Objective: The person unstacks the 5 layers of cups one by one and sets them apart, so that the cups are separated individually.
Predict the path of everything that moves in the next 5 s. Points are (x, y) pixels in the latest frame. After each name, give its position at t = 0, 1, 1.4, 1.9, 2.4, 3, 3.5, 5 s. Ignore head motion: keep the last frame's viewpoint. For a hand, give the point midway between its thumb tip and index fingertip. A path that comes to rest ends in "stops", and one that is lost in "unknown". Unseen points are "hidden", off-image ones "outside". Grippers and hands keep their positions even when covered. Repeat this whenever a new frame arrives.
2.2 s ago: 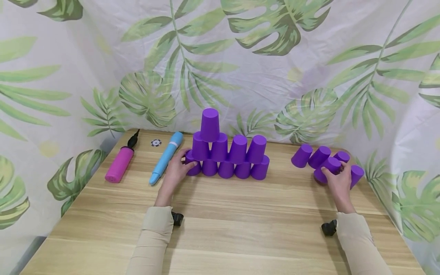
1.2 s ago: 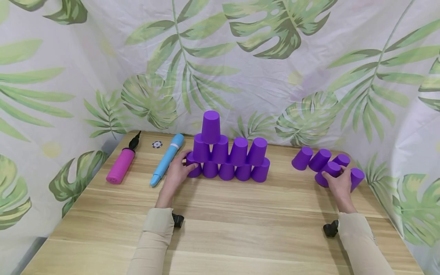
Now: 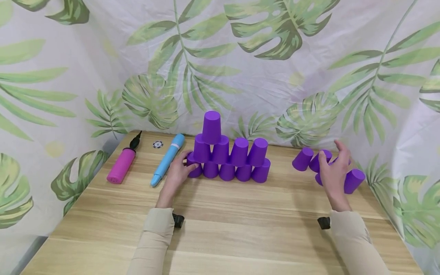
purple plastic cup: (212, 127) (212, 127) (212, 127) (213, 126) (229, 117) (270, 116) (302, 126) (311, 168)
right hand: (318, 145) (214, 118) (204, 119) (206, 120) (222, 113) (262, 113) (294, 123) (306, 163)

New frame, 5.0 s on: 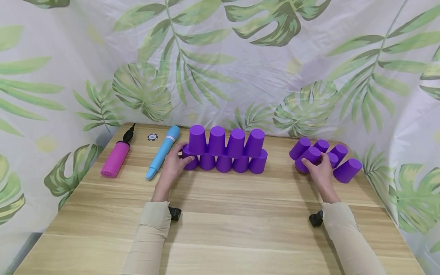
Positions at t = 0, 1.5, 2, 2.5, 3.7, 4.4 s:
right hand: (303, 155) (302, 158) (302, 158) (303, 154) (252, 136) (248, 139)

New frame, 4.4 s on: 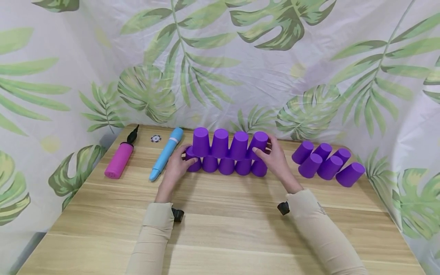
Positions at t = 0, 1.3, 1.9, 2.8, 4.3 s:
purple plastic cup: (258, 145) (312, 161) (330, 170) (338, 183) (342, 182)
right hand: (251, 141) (306, 156) (325, 167) (333, 176) (337, 162)

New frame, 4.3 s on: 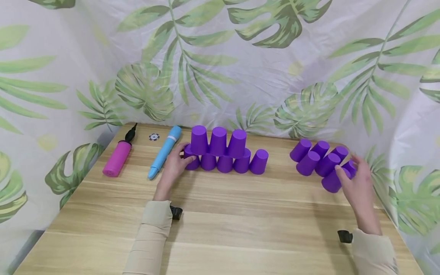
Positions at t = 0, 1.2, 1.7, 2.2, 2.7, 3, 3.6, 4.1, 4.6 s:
purple plastic cup: (237, 144) (237, 144) (237, 143) (255, 132) (289, 134) (295, 142) (309, 165) (313, 177) (314, 177)
right hand: (334, 160) (234, 135) (231, 138) (250, 127) (283, 129) (289, 138) (305, 159) (309, 171) (310, 172)

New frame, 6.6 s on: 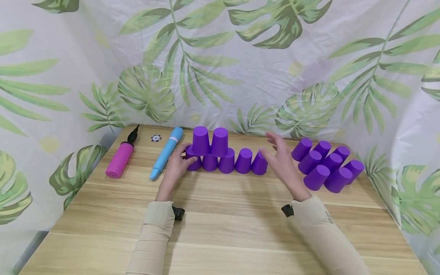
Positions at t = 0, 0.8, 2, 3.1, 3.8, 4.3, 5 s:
purple plastic cup: (219, 142) (219, 142) (281, 126) (291, 156) stops
right hand: (255, 140) (213, 133) (273, 122) (285, 149) (287, 150) (278, 138) (207, 122)

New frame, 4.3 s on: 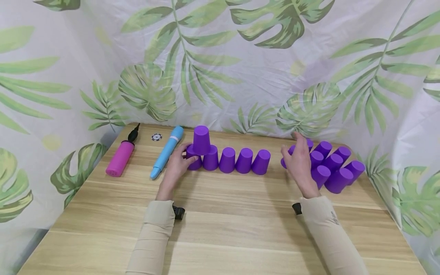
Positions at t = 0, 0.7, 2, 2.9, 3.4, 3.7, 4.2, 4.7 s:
purple plastic cup: (201, 140) (201, 140) (210, 135) (254, 141) (278, 146) (288, 149) (294, 158) (296, 168)
right hand: (279, 139) (208, 122) (203, 128) (247, 135) (271, 140) (280, 143) (287, 153) (289, 161)

